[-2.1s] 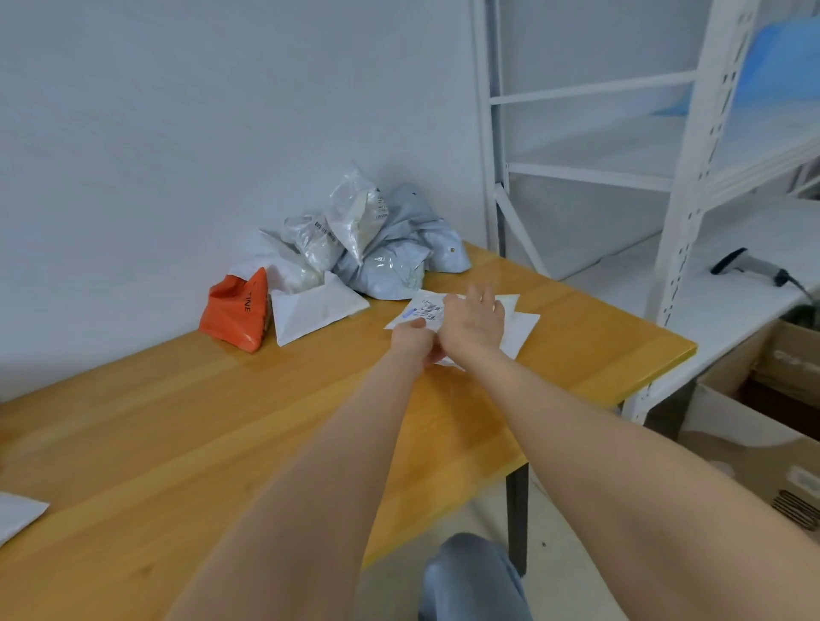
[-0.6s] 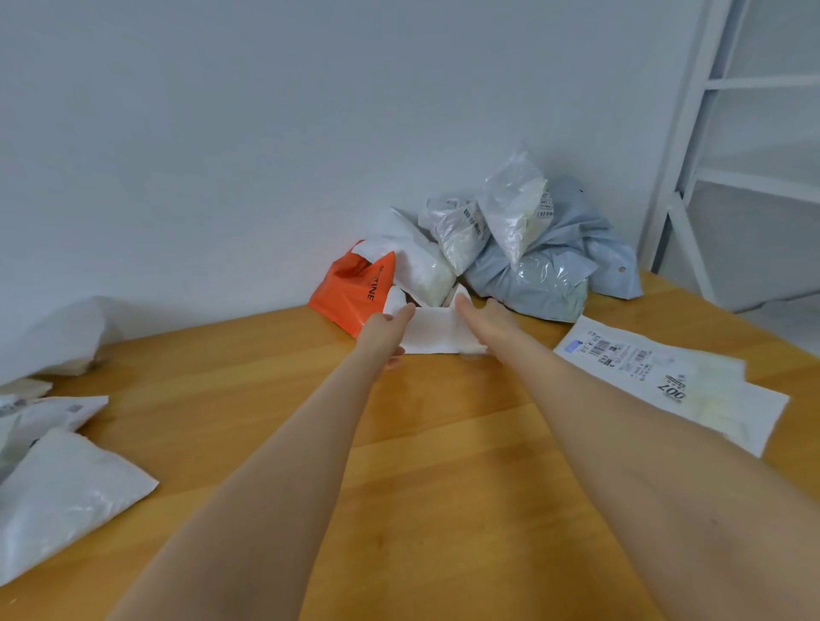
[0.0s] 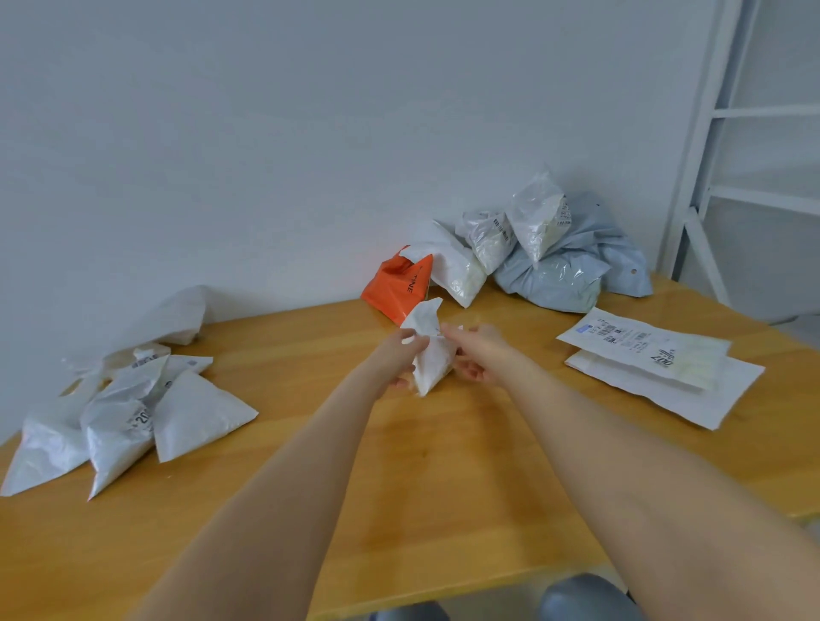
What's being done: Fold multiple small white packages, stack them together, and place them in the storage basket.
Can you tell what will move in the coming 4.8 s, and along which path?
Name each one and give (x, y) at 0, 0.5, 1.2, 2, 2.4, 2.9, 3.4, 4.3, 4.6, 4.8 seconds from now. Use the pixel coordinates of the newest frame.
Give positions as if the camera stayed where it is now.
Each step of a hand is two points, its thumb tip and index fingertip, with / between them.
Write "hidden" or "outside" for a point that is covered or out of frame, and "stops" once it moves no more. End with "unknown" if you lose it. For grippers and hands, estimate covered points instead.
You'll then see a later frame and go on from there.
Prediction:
small white package: (429, 347) (416, 325) (422, 371) (425, 357) (428, 375) (430, 375) (431, 394) (426, 400) stops
left hand: (426, 336)/(417, 332) (368, 307)/(368, 328) (390, 383)/(380, 381) (379, 362)/(367, 363) (389, 373)/(381, 383) (395, 365)/(353, 356) (402, 354)/(401, 344) (418, 384)/(414, 363) stops
right hand: (443, 328)/(457, 339) (452, 330)/(445, 333) (455, 383)/(462, 380) (498, 377)/(486, 369) (475, 345)/(467, 357) (481, 355)/(464, 335) (476, 371)/(480, 377) (434, 379)/(435, 360) stops

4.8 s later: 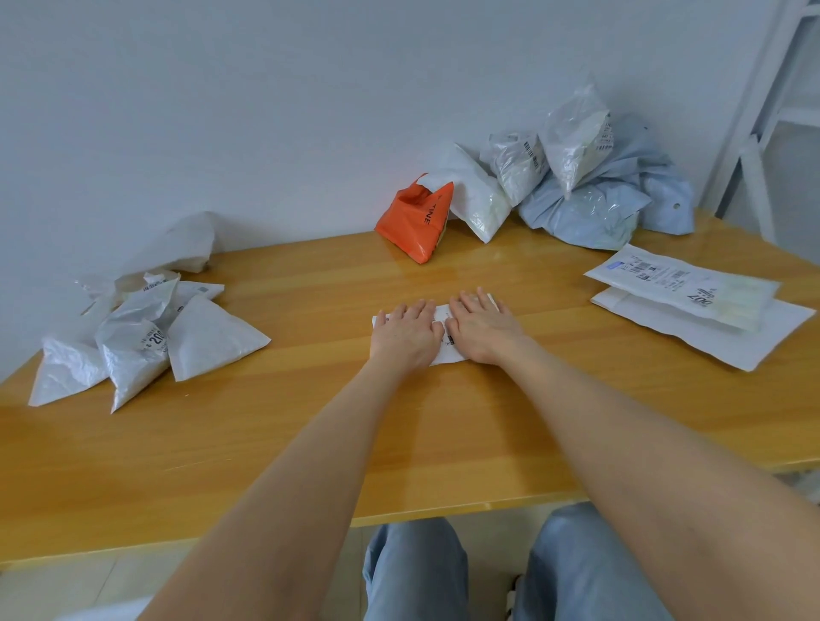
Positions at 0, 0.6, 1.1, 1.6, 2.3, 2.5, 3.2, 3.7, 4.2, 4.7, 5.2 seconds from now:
left hand: (433, 318)/(428, 296) (436, 323)/(437, 300) (432, 312)/(408, 312) (432, 312)/(421, 290) (433, 314)/(423, 293) (432, 313)/(424, 293) (437, 326)/(426, 303) (437, 326)/(427, 304) (437, 326)/(432, 304) (439, 326)/(437, 304) (436, 308)/(429, 289)
right hand: (450, 316)/(453, 294) (451, 313)/(455, 294) (462, 318)/(474, 293) (466, 301)/(468, 293) (442, 309)/(447, 287) (442, 308)/(447, 286) (453, 316)/(457, 293) (453, 323)/(457, 300) (453, 323)/(459, 301) (453, 323)/(458, 301) (450, 305)/(458, 286)

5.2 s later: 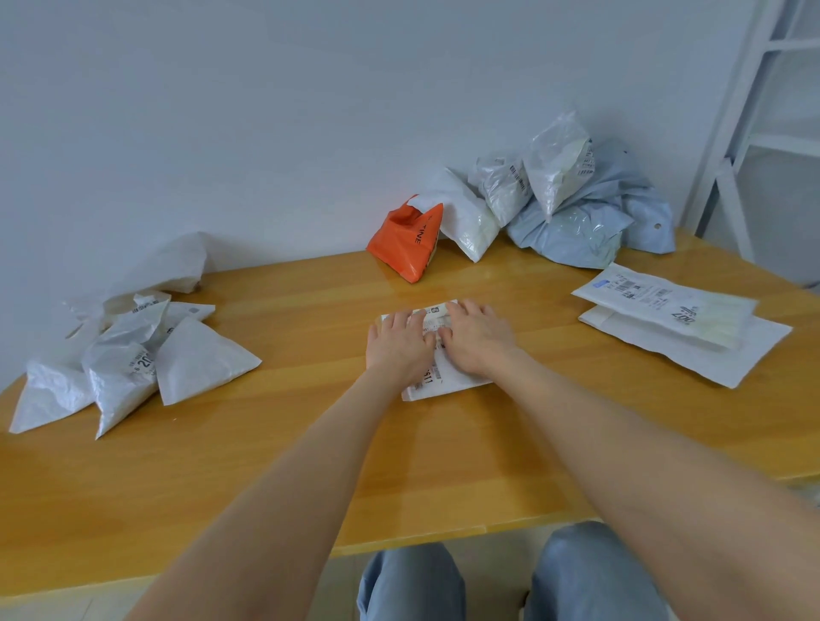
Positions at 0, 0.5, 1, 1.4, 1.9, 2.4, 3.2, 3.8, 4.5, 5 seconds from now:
small white package: (438, 353) (435, 355) (435, 354) (434, 352) (451, 359) (445, 346) (445, 346) (445, 346) (442, 388) (376, 404)
stack of flat white packages: (675, 319) (675, 319) (675, 319) (675, 319) (675, 319) (678, 317) (593, 270) (453, 285) (436, 335) (368, 337)
left hand: (427, 328)/(420, 309) (424, 332)/(424, 311) (426, 332)/(424, 311) (426, 329)/(424, 312) (468, 325)/(451, 292) (570, 312)/(551, 276) (543, 264)/(499, 254) (430, 300)/(415, 296) (414, 321)/(399, 327) (344, 333)/(333, 342)
right hand: (441, 325)/(449, 306) (441, 329)/(441, 308) (440, 328)/(441, 307) (441, 326)/(440, 308) (500, 320)/(502, 282) (635, 283)/(653, 268) (632, 278)/(675, 267) (496, 272)/(541, 279) (444, 346)/(470, 330) (373, 333)/(394, 342)

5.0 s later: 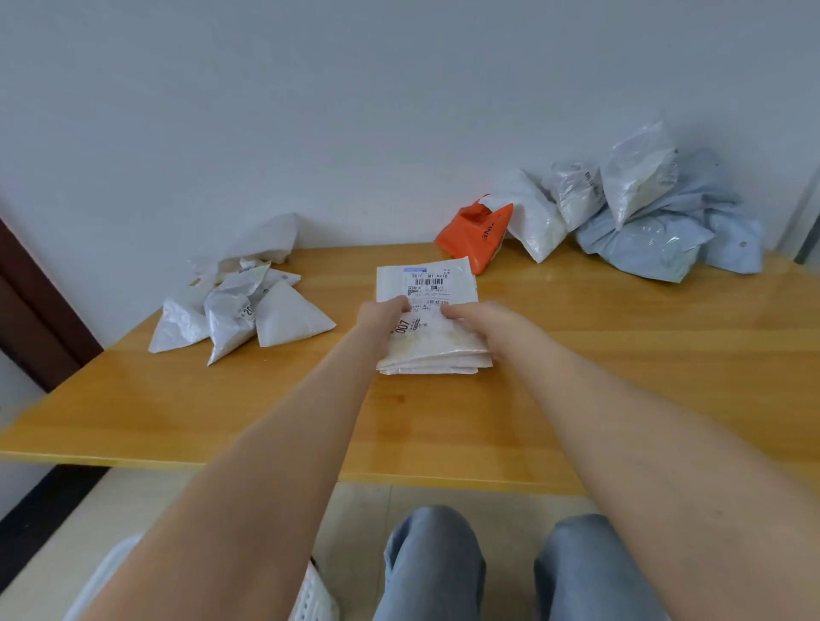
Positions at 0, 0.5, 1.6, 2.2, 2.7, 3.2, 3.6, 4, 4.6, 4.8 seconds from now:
small white package: (432, 370) (329, 409) hidden hidden hidden hidden hidden hidden hidden hidden
stack of flat white packages: (430, 314) (308, 343) (113, 608) outside outside outside outside outside outside outside
left hand: (411, 307)/(400, 315) (266, 329)/(257, 340) outside outside outside outside outside outside (198, 617)/(195, 608) (210, 604)/(204, 608)
right hand: (436, 309)/(453, 322) (319, 349)/(340, 337) (144, 590)/(163, 549) (232, 604)/(236, 580) (271, 608)/(275, 593) outside/(293, 596) outside/(281, 619) outside/(259, 616) (227, 587)/(229, 569) (223, 604)/(231, 594)

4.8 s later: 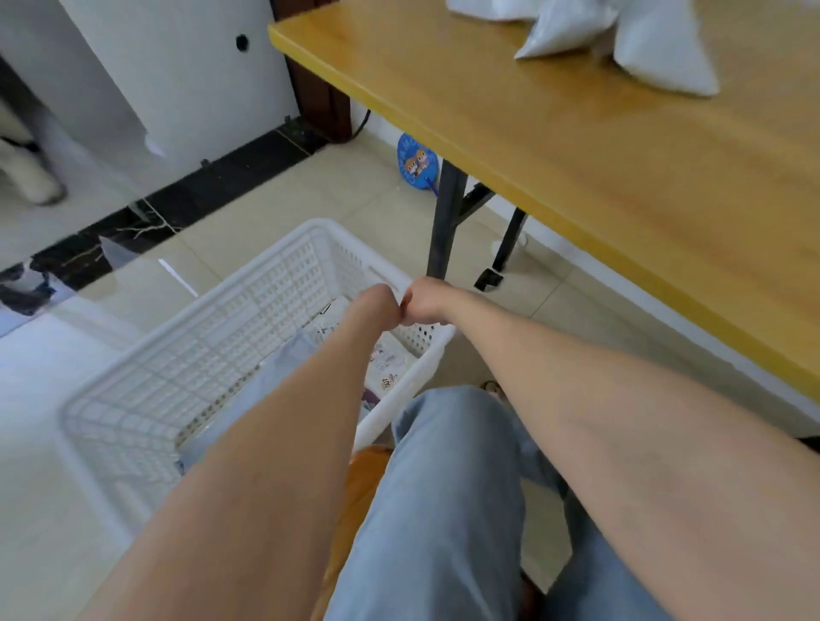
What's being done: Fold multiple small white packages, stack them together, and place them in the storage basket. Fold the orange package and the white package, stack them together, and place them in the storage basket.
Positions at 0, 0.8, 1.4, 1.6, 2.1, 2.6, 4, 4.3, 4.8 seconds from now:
left hand: (388, 313)/(380, 312) (686, 46)/(676, 38) outside outside outside outside outside outside outside
right hand: (403, 321)/(407, 317) (819, 91)/(780, 85) outside outside outside outside outside outside outside

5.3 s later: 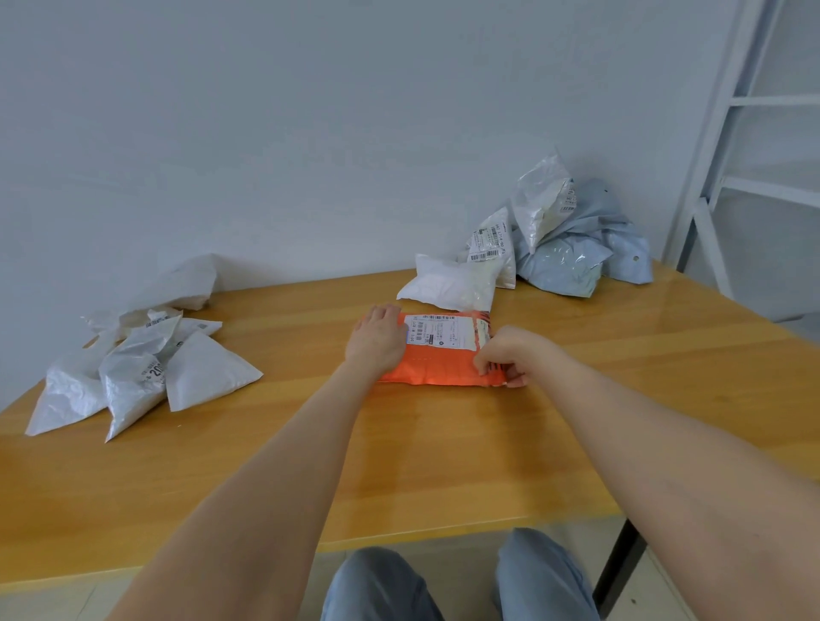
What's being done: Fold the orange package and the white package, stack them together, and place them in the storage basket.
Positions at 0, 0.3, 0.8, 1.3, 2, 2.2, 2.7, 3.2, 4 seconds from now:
orange package: (436, 350) (438, 349) (426, 353) (425, 356) (427, 356) (428, 356) (425, 359) (430, 374) (417, 370)
left hand: (400, 321)/(395, 301) (410, 309)/(403, 290) (420, 335)/(411, 317) (418, 340)/(413, 321) (419, 343)/(413, 322) (418, 342)/(412, 322) (418, 342)/(424, 323) (418, 351)/(390, 353) (402, 343)/(396, 326)
right hand: (484, 377)/(486, 362) (467, 307)/(477, 287) (444, 317)/(450, 310) (436, 332)/(436, 315) (435, 335)/(437, 319) (435, 335)/(436, 319) (432, 334)/(433, 319) (452, 332)/(479, 320) (426, 320)/(435, 307)

